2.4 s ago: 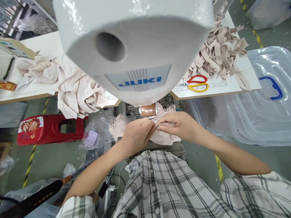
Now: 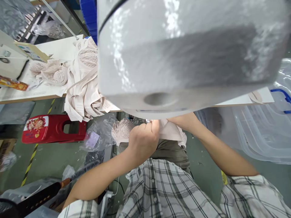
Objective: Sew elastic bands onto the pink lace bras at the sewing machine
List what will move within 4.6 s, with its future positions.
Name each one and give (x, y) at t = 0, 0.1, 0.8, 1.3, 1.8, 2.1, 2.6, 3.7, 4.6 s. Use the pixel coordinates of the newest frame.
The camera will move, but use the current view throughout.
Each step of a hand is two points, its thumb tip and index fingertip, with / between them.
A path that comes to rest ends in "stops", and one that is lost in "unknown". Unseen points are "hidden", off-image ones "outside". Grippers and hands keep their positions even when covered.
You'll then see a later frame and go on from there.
pink lace bra: (170, 131) (170, 131) (164, 130) (140, 167) (147, 146) (153, 151) (159, 149) (156, 149) (152, 150)
red and yellow scissors: (204, 97) (204, 97) (204, 97) (204, 97) (204, 97) (204, 97) (204, 97) (164, 148) (161, 149)
left hand: (152, 125)/(157, 121) (151, 125)/(156, 121) (145, 127)/(144, 123) (136, 144)/(135, 152) (139, 135)/(141, 138) (139, 138)/(143, 141) (148, 133)/(146, 141) (149, 136)/(151, 139) (146, 133)/(146, 140)
right hand: (164, 114)/(162, 113) (164, 114)/(163, 114) (164, 116)/(163, 109) (143, 160)/(141, 150) (142, 143)/(143, 143) (144, 139)/(142, 133) (150, 137)/(146, 139) (165, 151)/(163, 141) (164, 149)/(161, 141)

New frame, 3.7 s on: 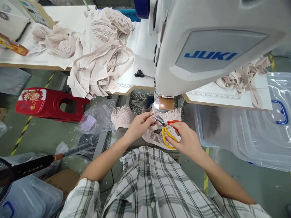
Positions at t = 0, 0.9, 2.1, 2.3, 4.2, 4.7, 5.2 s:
pink lace bra: (159, 130) (156, 131) (170, 133) (175, 127) (171, 113) stops
red and yellow scissors: (167, 130) (166, 131) (209, 93) stops
left hand: (154, 117)/(156, 121) (152, 114)/(151, 121) (172, 117)/(167, 128) (169, 113)/(167, 116) (160, 104)/(161, 104) stops
right hand: (167, 135)/(167, 125) (166, 133)/(164, 126) (178, 116)/(171, 117) (177, 104)/(182, 107) unknown

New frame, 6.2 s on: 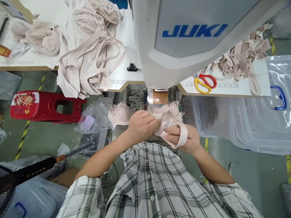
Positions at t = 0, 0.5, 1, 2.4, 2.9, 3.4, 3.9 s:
pink lace bra: (165, 121) (164, 151) (177, 146) (148, 140) (152, 153) (162, 147) (170, 136)
pink elastic band: hidden hidden hidden (213, 73) (177, 124) (180, 119) (177, 113)
left hand: (158, 122)/(155, 125) (151, 138)/(143, 148) (184, 137)/(171, 141) (162, 138)/(148, 142) (166, 145)/(152, 146) (166, 133)/(151, 137) (172, 124)/(158, 130)

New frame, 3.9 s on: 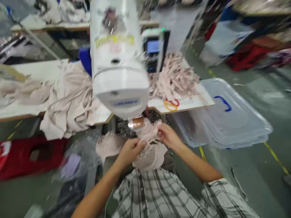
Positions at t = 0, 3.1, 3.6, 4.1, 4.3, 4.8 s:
pink lace bra: (150, 154) (137, 140) (138, 139) (141, 138) (143, 136) (143, 134)
left hand: (148, 143)/(141, 151) (133, 125)/(139, 128) (133, 125)/(138, 130) (133, 127)/(138, 125) (130, 128)/(135, 125) (131, 130)/(135, 127)

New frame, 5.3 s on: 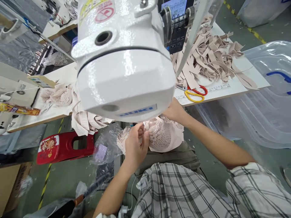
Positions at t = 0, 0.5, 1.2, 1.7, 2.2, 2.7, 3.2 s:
pink lace bra: (163, 134) (164, 133) (167, 132) (161, 133) (158, 134) (154, 134) (164, 144)
left hand: (146, 132)/(144, 123) (164, 134)/(157, 121) (162, 132)/(157, 120) (149, 130)/(144, 123) (135, 121)/(145, 121) (128, 126)/(137, 124) (136, 133)/(145, 132)

